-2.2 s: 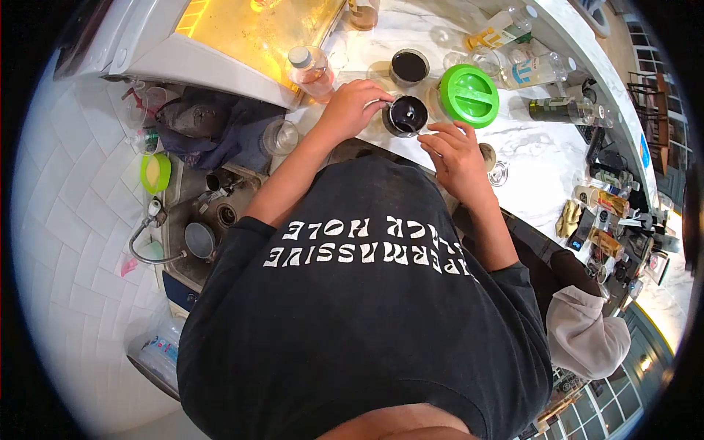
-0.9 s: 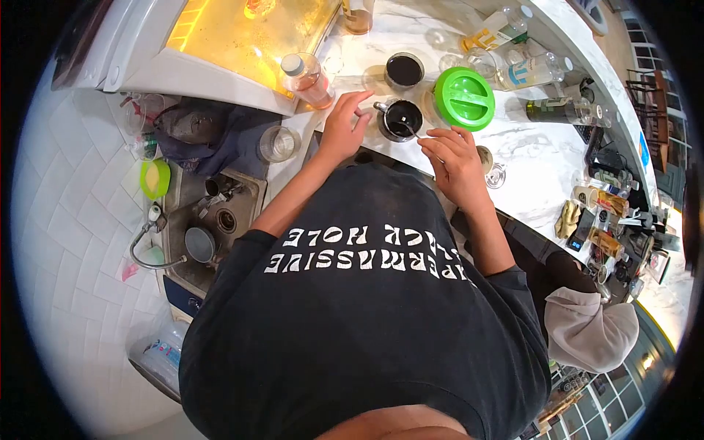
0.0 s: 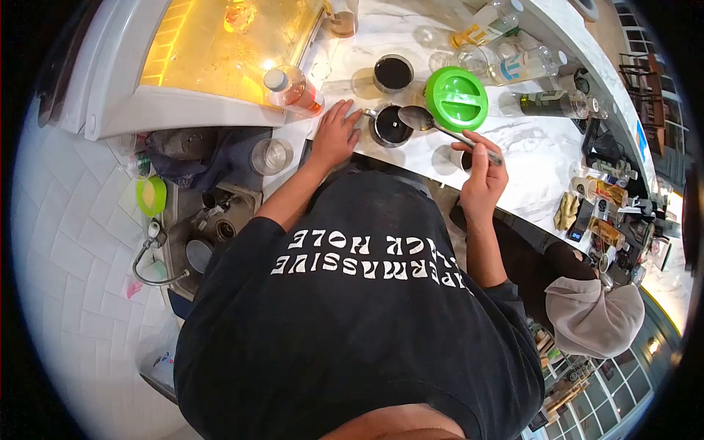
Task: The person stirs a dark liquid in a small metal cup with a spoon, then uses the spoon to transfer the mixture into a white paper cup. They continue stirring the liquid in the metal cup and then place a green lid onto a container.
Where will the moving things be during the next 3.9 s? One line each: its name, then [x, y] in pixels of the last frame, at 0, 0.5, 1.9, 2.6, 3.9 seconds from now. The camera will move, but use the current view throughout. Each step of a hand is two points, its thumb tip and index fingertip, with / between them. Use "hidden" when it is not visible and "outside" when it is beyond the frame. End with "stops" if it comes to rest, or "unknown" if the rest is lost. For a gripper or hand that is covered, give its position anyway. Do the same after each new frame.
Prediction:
metal spoon: [449, 132] [436, 61] [418, 59] [406, 69] [418, 69]
right hand: [478, 145]/[468, 135] [454, 56]/[450, 55] [425, 54]/[422, 52] [411, 71]/[406, 70] [427, 76]/[423, 70]

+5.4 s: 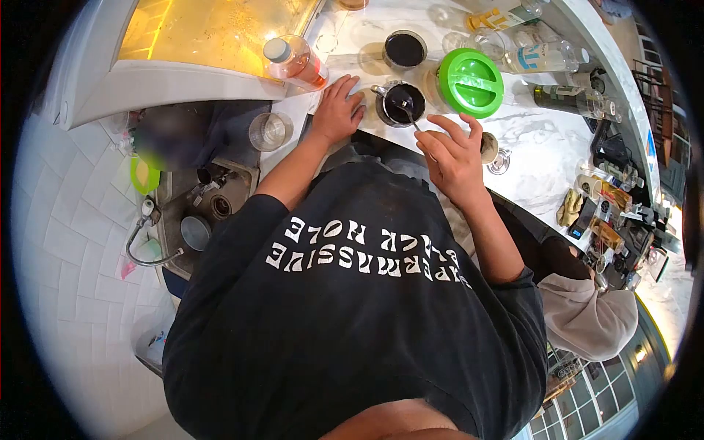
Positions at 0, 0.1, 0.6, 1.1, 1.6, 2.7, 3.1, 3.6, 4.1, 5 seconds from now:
metal spoon: [417, 126] [417, 128] [410, 129] [414, 129] [414, 120] [408, 121] [428, 109] [424, 108] [420, 121] [426, 113]
right hand: [420, 146]/[417, 137] [421, 148]/[418, 139] [414, 147]/[413, 138] [415, 146]/[414, 137] [415, 137]/[414, 128] [413, 141]/[411, 130] [437, 124]/[434, 114] [433, 120]/[429, 113] [438, 139]/[426, 128] [440, 130]/[432, 120]

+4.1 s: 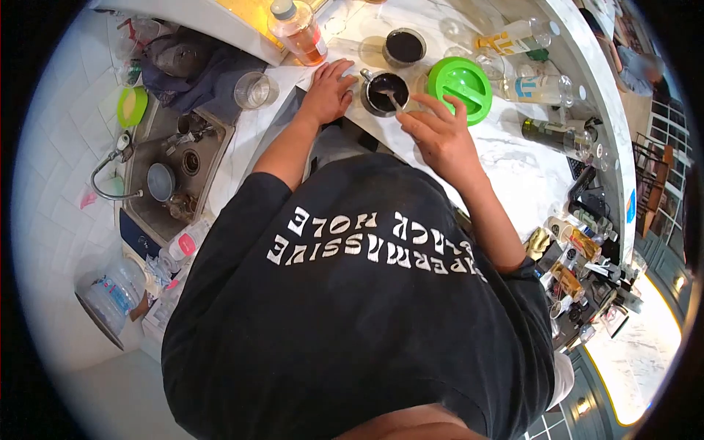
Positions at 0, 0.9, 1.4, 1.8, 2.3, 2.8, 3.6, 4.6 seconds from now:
metal spoon: [397, 107] [405, 101] [409, 96] [406, 112] [399, 112] [392, 111] [394, 107] [400, 96]
right hand: [411, 129]/[401, 114] [415, 122]/[409, 108] [415, 120]/[412, 106] [424, 138]/[413, 127] [411, 138]/[403, 126] [404, 134]/[396, 124] [403, 133]/[398, 121] [406, 114]/[405, 102]

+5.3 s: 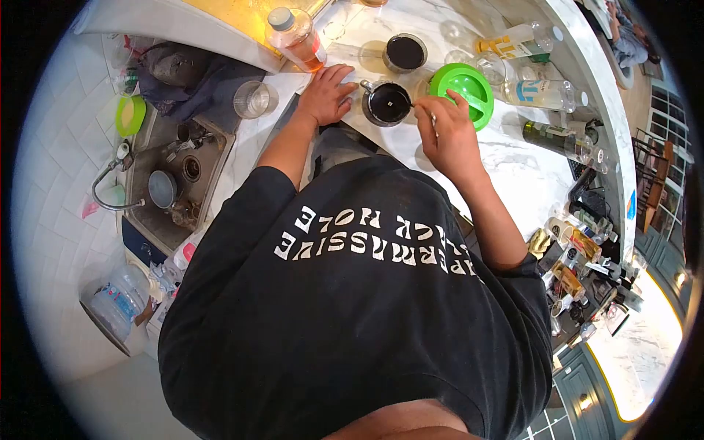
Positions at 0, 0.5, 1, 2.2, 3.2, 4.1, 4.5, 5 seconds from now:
metal spoon: [412, 104] [401, 82] [405, 118] [395, 119] [420, 127] [491, 168] [489, 187] [479, 179]
left hand: [348, 101]/[354, 87] [348, 100]/[355, 86] [349, 100]/[355, 86] [348, 101]/[355, 86] [351, 103]/[354, 87] [358, 157]/[363, 141] [416, 176]/[428, 146] [445, 182]/[461, 150]
right hand: [416, 114]/[417, 106] [398, 88]/[406, 84] [416, 141]/[411, 132] [399, 133]/[397, 124] [429, 138]/[427, 132] [519, 193]/[508, 180] [506, 199]/[501, 192] [492, 187]/[488, 183]

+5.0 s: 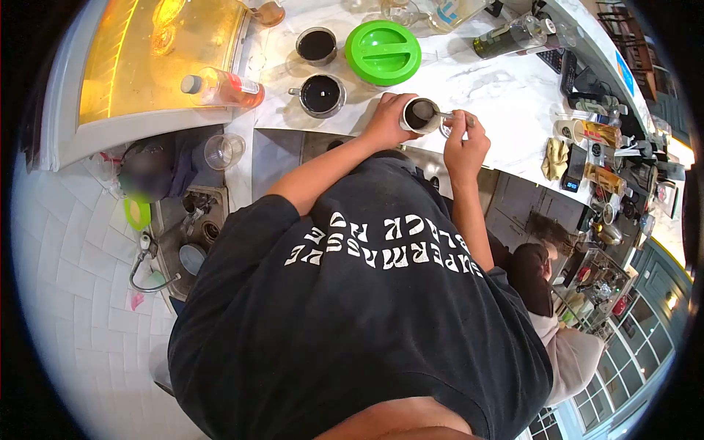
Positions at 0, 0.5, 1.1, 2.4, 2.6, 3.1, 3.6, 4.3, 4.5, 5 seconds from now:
metal spoon: [442, 114] [386, 140] [317, 140] [359, 87] [346, 95] [360, 92] [294, 126] [270, 122] [285, 112] [323, 97]
white paper cup: [419, 115] [336, 130] [288, 128] [254, 114] [257, 115] [267, 116] [271, 116] [257, 113] [258, 112] [269, 105]
left hand: [420, 137]/[417, 98] [345, 139]/[320, 99] [315, 141]/[270, 105] [273, 130]/[237, 101] [274, 133]/[242, 104] [282, 134]/[255, 102] [284, 129]/[251, 93] [282, 121]/[238, 86] [279, 122]/[238, 87] [281, 123]/[252, 87]
right hand: [459, 115]/[453, 114] [410, 144]/[399, 142] [340, 137]/[346, 109] [383, 81]/[386, 65] [353, 97]/[350, 78] [384, 88]/[388, 67] [323, 123]/[313, 101] [287, 122]/[273, 103] [301, 113]/[296, 88] [366, 78]/[357, 64]

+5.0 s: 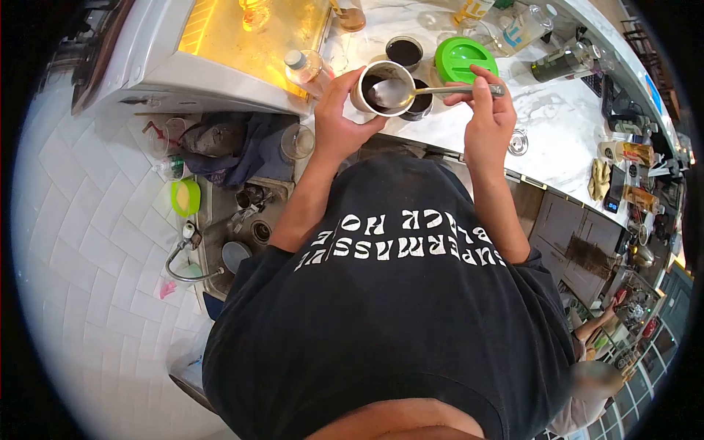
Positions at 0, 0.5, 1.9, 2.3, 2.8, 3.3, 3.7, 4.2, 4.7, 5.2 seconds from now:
metal spoon: [437, 91] [444, 100] [444, 103] [418, 111] [383, 113] [379, 109] [382, 107] [391, 97] [414, 90] [445, 89]
white paper cup: [384, 90] [366, 104] [370, 112] [374, 110] [364, 115] [361, 111] [362, 110] [367, 110] [376, 104] [364, 114]
left hand: [385, 113]/[365, 72] [372, 127]/[347, 91] [373, 132]/[353, 97] [376, 132]/[355, 93] [367, 135]/[348, 91] [367, 129]/[343, 87] [369, 128]/[344, 85] [371, 127]/[350, 87] [373, 126]/[358, 86] [371, 134]/[347, 103]
right hand: [479, 79]/[467, 68] [453, 102]/[454, 98] [452, 110]/[451, 109] [439, 115]/[433, 116] [393, 119]/[393, 114] [389, 113]/[389, 108] [394, 110]/[394, 105] [410, 87]/[402, 91] [445, 68]/[428, 73] [463, 83]/[459, 83]

